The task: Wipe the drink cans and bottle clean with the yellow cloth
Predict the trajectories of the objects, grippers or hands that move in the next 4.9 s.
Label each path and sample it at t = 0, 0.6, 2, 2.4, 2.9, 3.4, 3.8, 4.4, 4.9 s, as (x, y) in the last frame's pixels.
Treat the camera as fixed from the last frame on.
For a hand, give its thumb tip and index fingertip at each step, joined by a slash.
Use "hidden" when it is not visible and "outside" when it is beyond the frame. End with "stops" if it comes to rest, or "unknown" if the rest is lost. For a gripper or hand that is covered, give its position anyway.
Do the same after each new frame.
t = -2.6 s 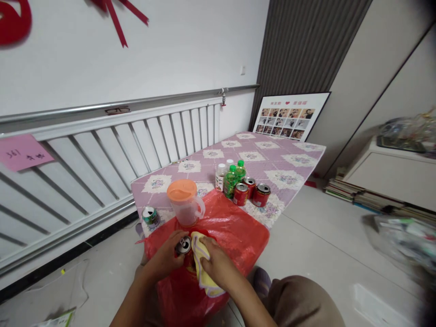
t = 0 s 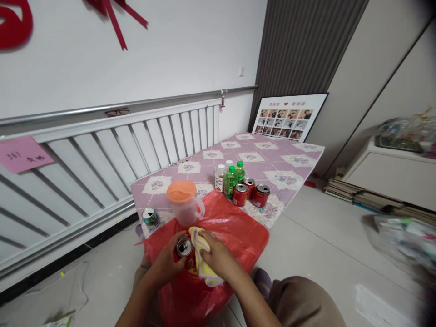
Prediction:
yellow cloth: (202, 256) (205, 280) (207, 280) (205, 272) (206, 275) (206, 275) (203, 265) (204, 263) (205, 273)
left hand: (182, 259)/(187, 233) (189, 255)/(190, 236) (192, 254)/(190, 236) (183, 260)/(192, 235) (192, 255)/(188, 237) (192, 256)/(188, 235) (183, 258)/(189, 233) (189, 253)/(187, 235) (181, 258)/(189, 230)
right hand: (205, 252)/(197, 231) (208, 277)/(203, 251) (210, 280)/(205, 252) (208, 271)/(203, 246) (207, 270)/(204, 247) (208, 269)/(204, 246) (206, 263)/(203, 240) (206, 262)/(202, 239) (207, 268)/(203, 246)

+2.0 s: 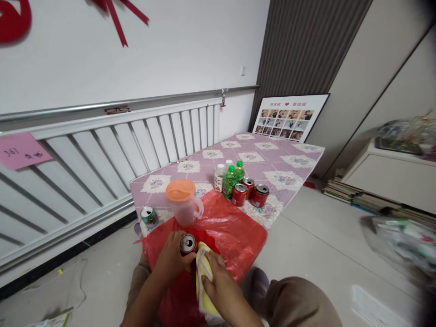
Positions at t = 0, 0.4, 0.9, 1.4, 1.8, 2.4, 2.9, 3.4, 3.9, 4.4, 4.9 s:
yellow cloth: (205, 279) (203, 271) (204, 274) (204, 273) (201, 264) (202, 262) (203, 272) (201, 269) (201, 264) (201, 271) (200, 274)
left hand: (190, 253)/(188, 235) (181, 259)/(191, 234) (190, 254)/(187, 236) (190, 255)/(186, 234) (181, 257)/(188, 232) (187, 252)/(186, 234) (179, 256)/(188, 229) (186, 253)/(186, 231) (187, 251)/(184, 233) (178, 256)/(186, 232) (186, 251)/(184, 231)
right hand: (207, 278)/(204, 251) (206, 270)/(202, 244) (205, 269)/(202, 246) (206, 268)/(202, 245) (203, 262)/(201, 239) (204, 261)/(201, 238) (205, 267)/(202, 245) (202, 266)/(200, 243) (202, 262)/(200, 240) (203, 266)/(202, 244) (201, 271)/(201, 247)

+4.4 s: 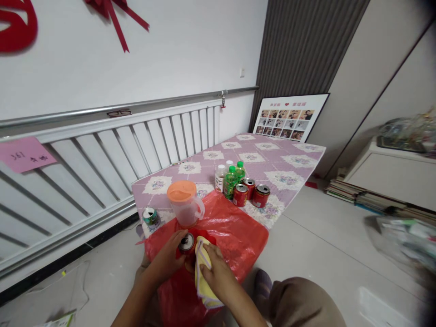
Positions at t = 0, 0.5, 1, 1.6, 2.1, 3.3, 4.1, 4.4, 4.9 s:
yellow cloth: (203, 271) (202, 274) (203, 274) (201, 263) (199, 272) (202, 265) (196, 285) (218, 269) (225, 240)
left hand: (180, 257)/(188, 232) (187, 251)/(185, 231) (181, 254)/(187, 229) (185, 254)/(188, 231) (185, 253)/(186, 231) (186, 255)/(185, 230) (187, 252)/(188, 232) (184, 255)/(187, 232) (185, 256)/(187, 232)
right hand: (205, 267)/(203, 244) (203, 271)/(202, 248) (204, 270)/(204, 247) (202, 261)/(200, 239) (201, 271)/(199, 246) (202, 260)/(199, 239) (198, 293)/(196, 261) (219, 264)/(218, 241) (229, 255)/(222, 235)

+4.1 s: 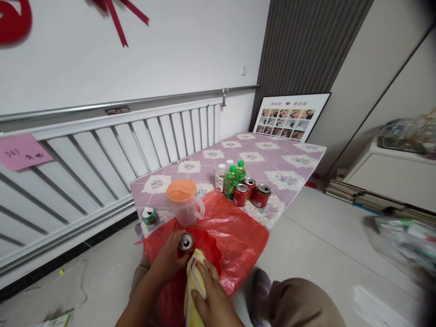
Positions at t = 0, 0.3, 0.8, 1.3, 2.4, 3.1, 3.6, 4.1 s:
red drink can: (186, 245) (185, 246) (187, 246) (184, 246) (250, 229) (259, 211) (257, 207) (259, 204)
yellow cloth: (196, 287) (218, 271) (225, 241) (226, 241) (246, 241) stops
left hand: (186, 253)/(188, 232) (184, 256)/(187, 233) (185, 257)/(187, 233) (186, 253)/(182, 231) (251, 234)/(240, 212) (262, 218)/(249, 204) (260, 213)/(249, 203) (260, 214)/(251, 204)
right hand: (197, 296)/(195, 262) (220, 266)/(219, 242) (229, 256)/(223, 236) (228, 257)/(223, 237) (249, 240)/(256, 223) (261, 221)/(265, 206) (265, 218)/(264, 216) (264, 216)/(263, 219)

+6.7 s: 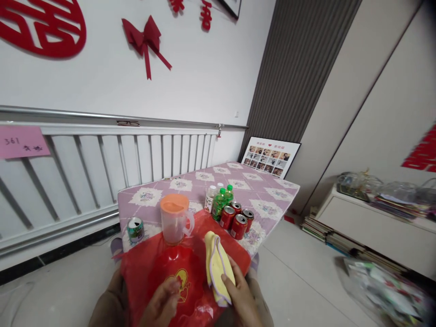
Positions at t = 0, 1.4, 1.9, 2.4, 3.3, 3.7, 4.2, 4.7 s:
yellow cloth: (217, 267) (179, 311) (182, 312) (180, 317) (169, 287) (171, 285) (176, 318) (166, 314)
right hand: (223, 272)/(223, 255) (198, 290)/(190, 280) (220, 282)/(187, 293) (201, 321)/(199, 290) outside/(169, 288) outside/(174, 285) (185, 319)/(181, 289) (179, 320)/(171, 296)

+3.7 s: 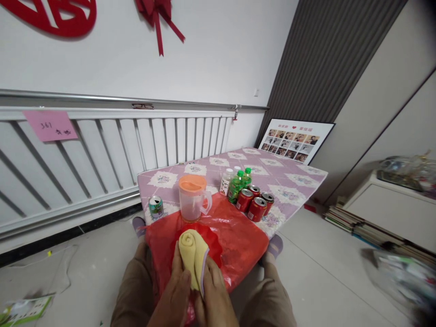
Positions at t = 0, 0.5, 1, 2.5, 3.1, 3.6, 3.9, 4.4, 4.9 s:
yellow cloth: (193, 256) (201, 283) (191, 278) (236, 235) (240, 236) (239, 236) stops
right hand: (200, 295)/(197, 256) (210, 284)/(204, 260) (206, 284)/(195, 264) (232, 228)/(232, 216) (228, 234)/(228, 221) stops

